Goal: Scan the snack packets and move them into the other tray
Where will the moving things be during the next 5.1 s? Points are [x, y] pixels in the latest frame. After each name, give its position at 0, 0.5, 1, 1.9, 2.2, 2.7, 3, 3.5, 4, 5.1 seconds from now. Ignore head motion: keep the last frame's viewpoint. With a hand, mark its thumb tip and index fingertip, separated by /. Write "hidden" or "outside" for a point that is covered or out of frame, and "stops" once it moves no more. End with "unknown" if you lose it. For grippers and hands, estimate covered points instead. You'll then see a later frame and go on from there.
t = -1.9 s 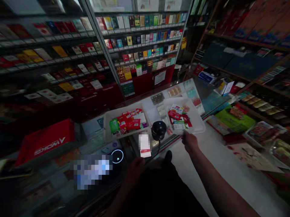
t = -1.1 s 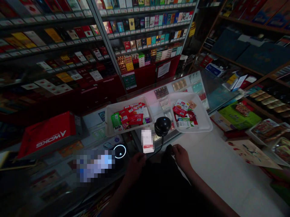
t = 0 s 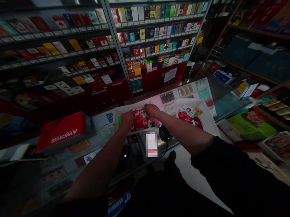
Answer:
long red snack packet: [139, 112] [141, 113] [139, 112] [164, 108] [172, 107] [173, 111] [172, 111] [169, 113] stops
left hand: [135, 116]/[133, 114] [137, 117]/[135, 117] [131, 117]/[131, 116] [153, 109]/[149, 108] [162, 108]/[158, 107] [164, 109]/[160, 109] [162, 109]/[158, 108] [158, 112]/[155, 112] [159, 113]/[157, 112] [161, 113]/[161, 110]

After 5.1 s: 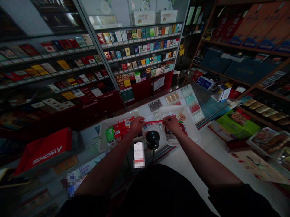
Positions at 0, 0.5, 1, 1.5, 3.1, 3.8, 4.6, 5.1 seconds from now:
long red snack packet: [154, 122] [154, 124] [157, 123] [168, 122] [175, 127] stops
white and red snack pouch: [128, 135] [128, 135] [128, 135] [128, 135] [128, 135] [124, 129] [122, 130] [131, 123]
left hand: [144, 123]/[145, 120] [145, 125]/[146, 122] [147, 124]/[148, 120] [158, 122]/[159, 119] [137, 127]/[139, 126] [120, 137]/[121, 138] [119, 136]/[120, 137] [127, 126]/[129, 125]
right hand: [164, 121]/[164, 120] [166, 122]/[165, 122] [168, 121]/[167, 121] [178, 119]/[177, 118] [159, 118]/[158, 118] [134, 127]/[135, 126] unknown

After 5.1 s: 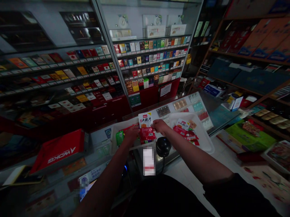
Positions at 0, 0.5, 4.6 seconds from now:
white and red snack pouch: [146, 127] [155, 122] [188, 130]
left hand: [140, 130]/[141, 130] [148, 126]/[148, 123] unknown
right hand: [151, 126]/[153, 127] [163, 124]/[165, 125] [144, 140]/[147, 136]

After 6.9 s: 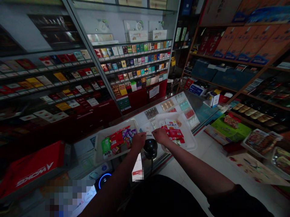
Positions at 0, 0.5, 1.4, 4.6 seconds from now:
small white snack packet: [149, 134] [154, 129] [176, 133] [172, 128]
left hand: [145, 135]/[147, 133] [151, 130]/[152, 129] [175, 134]/[175, 133] [137, 134]/[135, 132]
right hand: [155, 135]/[153, 135] [159, 129]/[157, 131] [181, 130]/[179, 132] [146, 129]/[145, 127]

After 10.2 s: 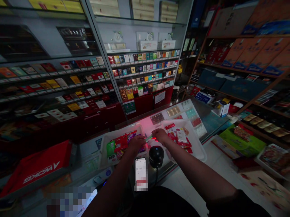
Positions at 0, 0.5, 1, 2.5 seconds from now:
small green snack packet: [149, 139] [155, 141] [156, 142] [182, 140]
right hand: [153, 136]/[152, 134] [161, 139]/[160, 138] [162, 142]/[161, 143] [186, 138]/[187, 141]

